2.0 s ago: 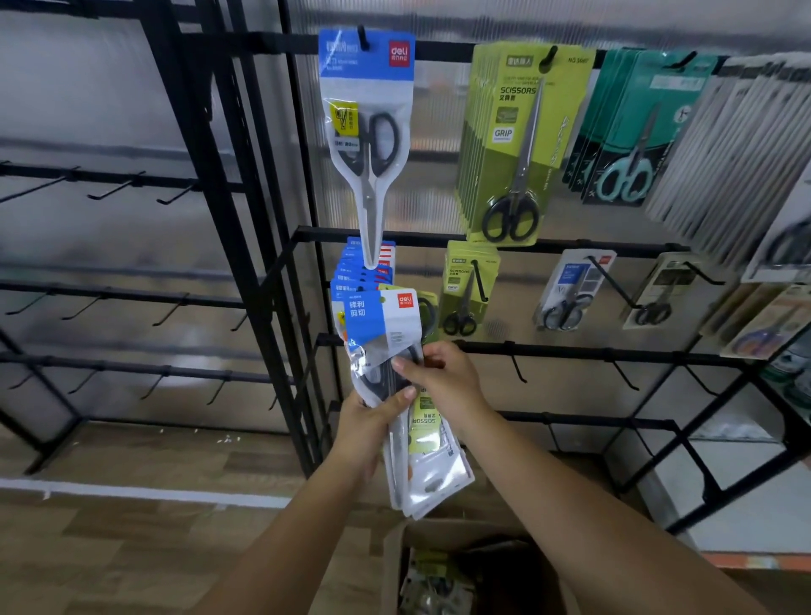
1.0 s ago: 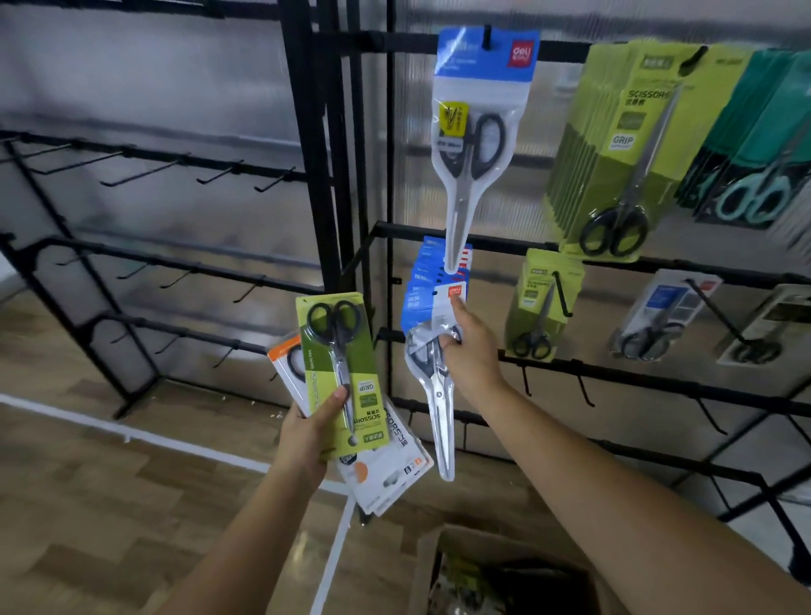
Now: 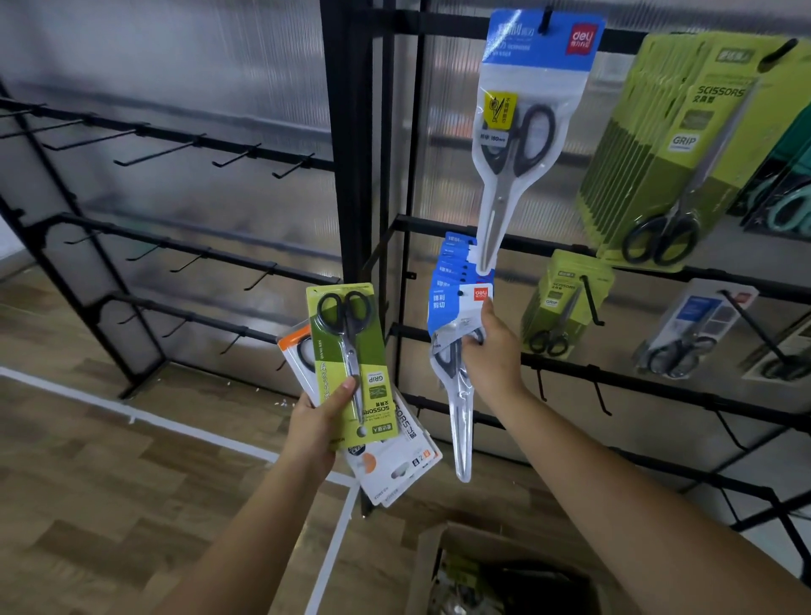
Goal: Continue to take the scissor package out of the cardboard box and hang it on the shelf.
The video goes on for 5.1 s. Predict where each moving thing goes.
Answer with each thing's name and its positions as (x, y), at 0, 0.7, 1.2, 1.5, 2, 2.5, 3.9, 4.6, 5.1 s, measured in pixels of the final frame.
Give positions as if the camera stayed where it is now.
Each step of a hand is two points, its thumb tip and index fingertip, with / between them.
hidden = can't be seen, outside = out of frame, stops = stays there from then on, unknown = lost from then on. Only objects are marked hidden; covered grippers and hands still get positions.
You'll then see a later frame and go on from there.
blue-topped clear scissor pack: (459, 358) (455, 333) (453, 317) stops
green scissor pack: (352, 364) (434, 369) (459, 350) (471, 372) (604, 370) (580, 351) (572, 323) stops
white and orange scissor pack: (374, 454) (392, 413) (423, 427) (432, 427) (517, 423) (538, 431) (676, 364) outside outside
white and orange scissor pack: (421, 450) (460, 470) (486, 456) (488, 462) (573, 460) (591, 464) (607, 313) (787, 345) (702, 398)
left hand: (358, 384)/(353, 377) (401, 396)/(399, 374) (432, 412)/(421, 376) (437, 408)/(424, 375) (499, 392)/(483, 372) (515, 399)/(502, 383) (554, 371)/(553, 349) (791, 386)/outside (702, 420)/(693, 404)
right hand: (472, 334)/(487, 293) (439, 363)/(444, 353) (473, 362)/(469, 347) (536, 378)/(560, 339) (635, 430)/(652, 421) (607, 397)/(609, 406) (672, 337)/(689, 282) outside outside

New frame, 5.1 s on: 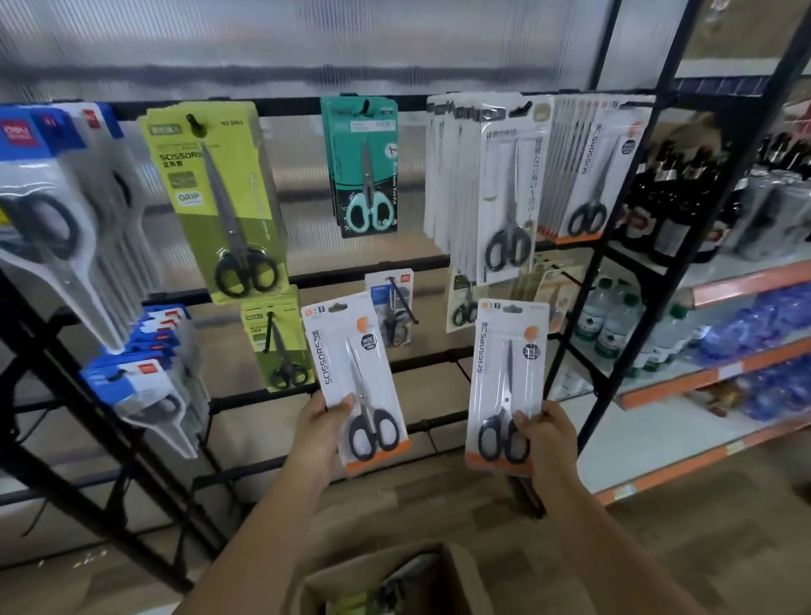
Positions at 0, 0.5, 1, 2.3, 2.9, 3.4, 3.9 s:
white and orange scissor pack: (507, 385) (610, 307) (738, 152) outside outside stops
white and orange scissor pack: (356, 380) (427, 313) (515, 242) (602, 228) (603, 217) (677, 179) (647, 181)
left hand: (355, 400)/(357, 387) (425, 335)/(427, 318) (514, 266)/(514, 246) (593, 245)/(593, 230) (596, 235)/(594, 221) (644, 212)/(636, 206) (625, 230)/(617, 221)
right hand: (517, 420)/(518, 409) (613, 356)/(624, 333) (686, 198)/(708, 161) (740, 170)/(740, 142) (663, 224)/(652, 202) (689, 197)/(707, 147) (662, 203)/(665, 170)

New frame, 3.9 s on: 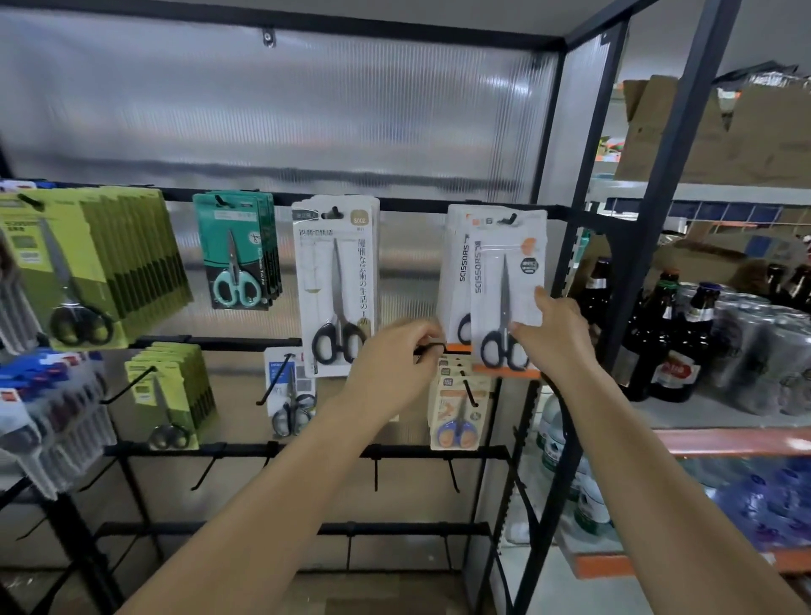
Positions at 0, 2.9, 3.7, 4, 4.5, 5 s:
left hand: (438, 342)/(442, 332) outside outside outside outside outside
right hand: (515, 320)/(532, 286) outside outside outside outside outside

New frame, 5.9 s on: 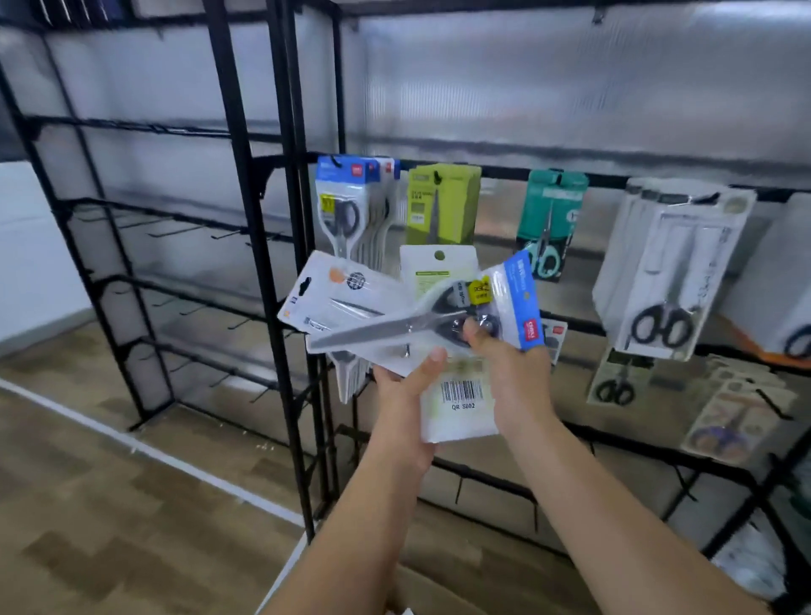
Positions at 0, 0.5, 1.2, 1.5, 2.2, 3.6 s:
blue-topped scissor pack with yellow sticker: (450, 317) (459, 332) (380, 380) (341, 361) (347, 358) (346, 349)
green scissor pack with white back: (450, 361) (370, 364) (279, 387) (269, 364) (282, 370) (287, 355)
white and orange scissor pack: (355, 311) (284, 324) (202, 348) (197, 319) (211, 319) (240, 339)
white and orange scissor pack: hidden hidden (234, 320) (227, 295) (241, 300) (245, 343)
left hand: (455, 354)/(427, 327) (365, 386)/(356, 347) (277, 400)/(260, 388) (255, 370)/(245, 362) (253, 370)/(249, 359) (261, 354)/(270, 341)
right hand: (460, 325)/(476, 318) (485, 313)/(473, 308) (371, 336)/(376, 339) (331, 316)/(332, 323) (340, 318)/(337, 328) (245, 353)/(257, 347)

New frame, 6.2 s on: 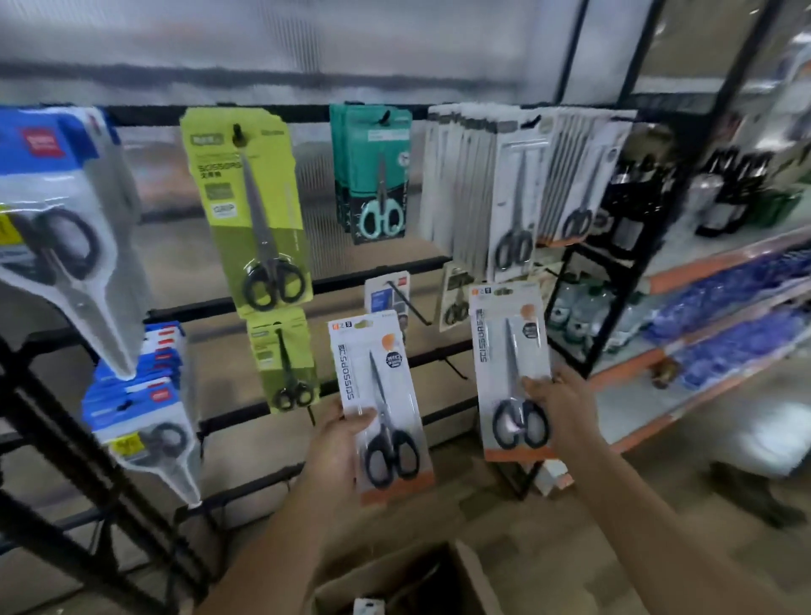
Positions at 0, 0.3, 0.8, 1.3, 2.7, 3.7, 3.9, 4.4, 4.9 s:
white and orange scissor pack: (513, 370) (587, 298) (635, 180) (632, 192) (603, 181) hidden hidden hidden hidden
white and orange scissor pack: (380, 403) (443, 336) (536, 222) (544, 218) (688, 184) hidden hidden hidden hidden
left hand: (376, 418)/(380, 398) (425, 354)/(423, 334) (492, 254)/(485, 231) (495, 252)/(488, 226) (572, 243)/(562, 218) outside outside outside outside
right hand: (524, 385)/(526, 373) (603, 314)/(637, 274) (667, 179)/(666, 152) (665, 183)/(670, 158) (678, 176)/(664, 131) (445, 614)/(446, 601) outside outside outside

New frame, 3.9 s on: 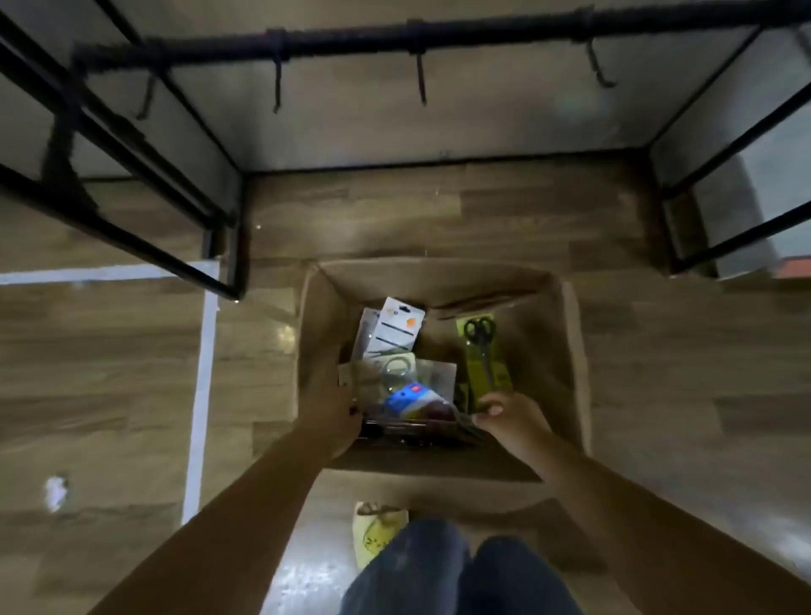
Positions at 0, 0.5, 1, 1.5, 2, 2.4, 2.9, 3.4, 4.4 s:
bunch of assorted scissor packs: (412, 406) (403, 407) (396, 416) (406, 418) (432, 365) hidden hidden hidden hidden
beige pack of blue-handled scissors: (380, 377) (380, 377) (381, 393) (384, 389) (384, 389) (384, 389) hidden hidden hidden
left hand: (353, 411)/(350, 391) (370, 392)/(370, 365) (355, 383)/(353, 365) (355, 375)/(349, 366) (359, 332)/(373, 351) unknown
right hand: (470, 415)/(477, 406) (429, 423)/(433, 355) (424, 429)/(411, 379) (436, 413)/(427, 384) (478, 381)/(479, 352) (720, 84)/outside unknown

